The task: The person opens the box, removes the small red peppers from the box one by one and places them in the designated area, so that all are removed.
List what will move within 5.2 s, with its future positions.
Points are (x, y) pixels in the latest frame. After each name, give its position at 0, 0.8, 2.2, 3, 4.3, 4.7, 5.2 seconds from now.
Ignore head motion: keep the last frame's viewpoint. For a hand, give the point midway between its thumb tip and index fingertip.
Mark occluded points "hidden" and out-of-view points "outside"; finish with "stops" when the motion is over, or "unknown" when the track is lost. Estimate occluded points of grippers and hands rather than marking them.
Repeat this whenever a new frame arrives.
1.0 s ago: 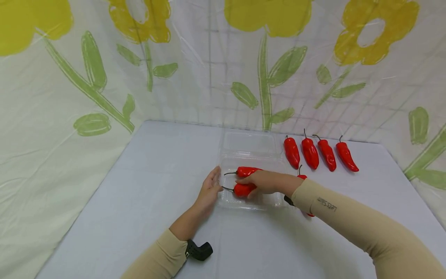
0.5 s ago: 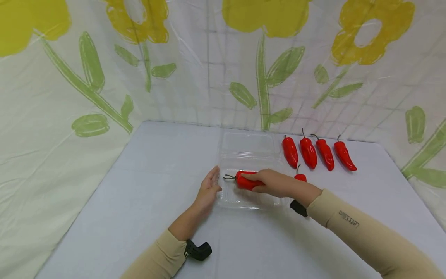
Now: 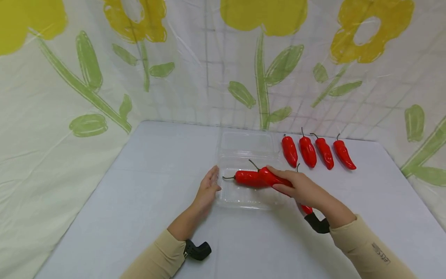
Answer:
red pepper: (275, 179) (312, 184) (324, 190) stops
right hand: (268, 178) (305, 177) (322, 186) (322, 187) (313, 168) (291, 162) (258, 166)

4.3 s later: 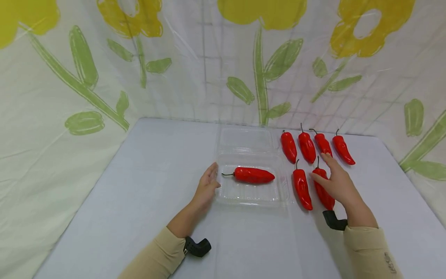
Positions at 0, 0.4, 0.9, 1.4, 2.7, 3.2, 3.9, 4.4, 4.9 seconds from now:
red pepper: (254, 175) (254, 175) (254, 175) (254, 175) (253, 176) (251, 176) (251, 169) (265, 170) (290, 172)
right hand: (312, 164) (290, 159) (257, 163) (245, 170) (245, 176) (239, 175) (240, 167) (257, 166) (284, 166)

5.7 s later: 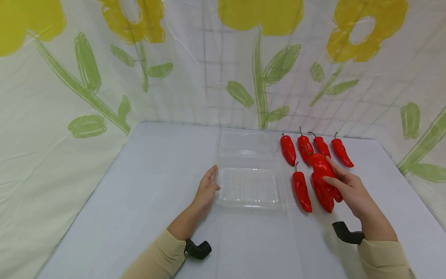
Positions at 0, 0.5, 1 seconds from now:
red pepper: (325, 175) (349, 177) (347, 181)
right hand: (324, 166) (347, 167) (345, 175)

